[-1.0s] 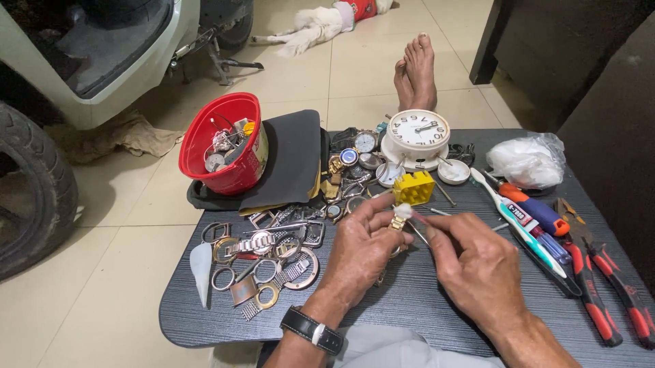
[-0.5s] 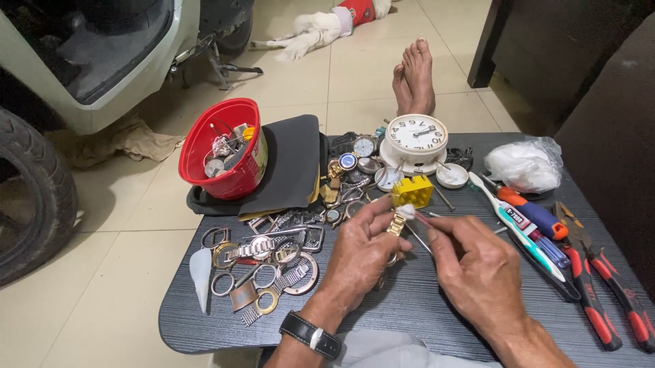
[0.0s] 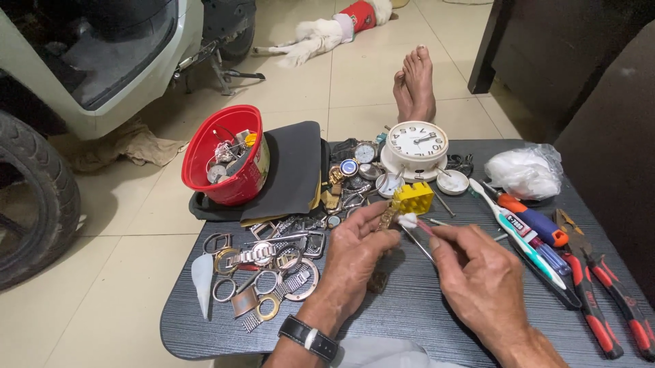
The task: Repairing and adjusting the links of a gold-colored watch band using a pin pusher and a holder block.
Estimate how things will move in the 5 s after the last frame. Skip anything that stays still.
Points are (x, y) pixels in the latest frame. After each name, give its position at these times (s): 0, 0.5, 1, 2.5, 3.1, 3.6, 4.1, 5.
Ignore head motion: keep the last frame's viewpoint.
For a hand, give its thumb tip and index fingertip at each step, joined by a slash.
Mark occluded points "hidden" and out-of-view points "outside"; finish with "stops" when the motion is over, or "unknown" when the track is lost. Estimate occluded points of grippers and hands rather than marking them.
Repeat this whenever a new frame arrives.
gold metal-band wristwatch: (383, 250) (386, 262) (384, 267) (386, 260) stops
cotton-tipped pink swab stick: (416, 224) (406, 228) (405, 231) (401, 233) (402, 235) (403, 239) (403, 239) (410, 227)
left hand: (395, 239)/(388, 205) (388, 234)/(398, 221) (398, 249)/(403, 210) (403, 248)/(408, 218) (388, 223)/(402, 226) (390, 225)/(404, 227) (389, 226)/(404, 227) (392, 246)/(409, 221)
right hand: (437, 246)/(431, 233) (427, 249)/(419, 235) (424, 251)/(418, 237) (422, 253)/(414, 237) (416, 255)/(415, 239) (417, 255)/(409, 237) (417, 257)/(409, 237) (429, 244)/(424, 236)

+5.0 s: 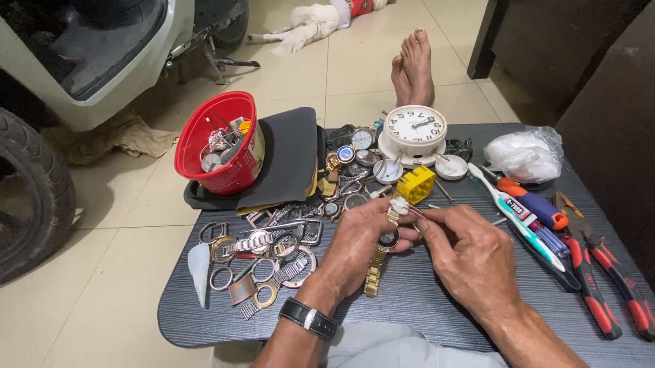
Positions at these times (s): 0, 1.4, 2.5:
cotton-tipped pink swab stick: (408, 209) (404, 222) (406, 218)
left hand: (391, 227)/(408, 202) (384, 204)/(396, 201) (394, 210)/(407, 207)
right hand: (428, 225)/(423, 217) (419, 237)/(415, 218) (418, 234)/(411, 223)

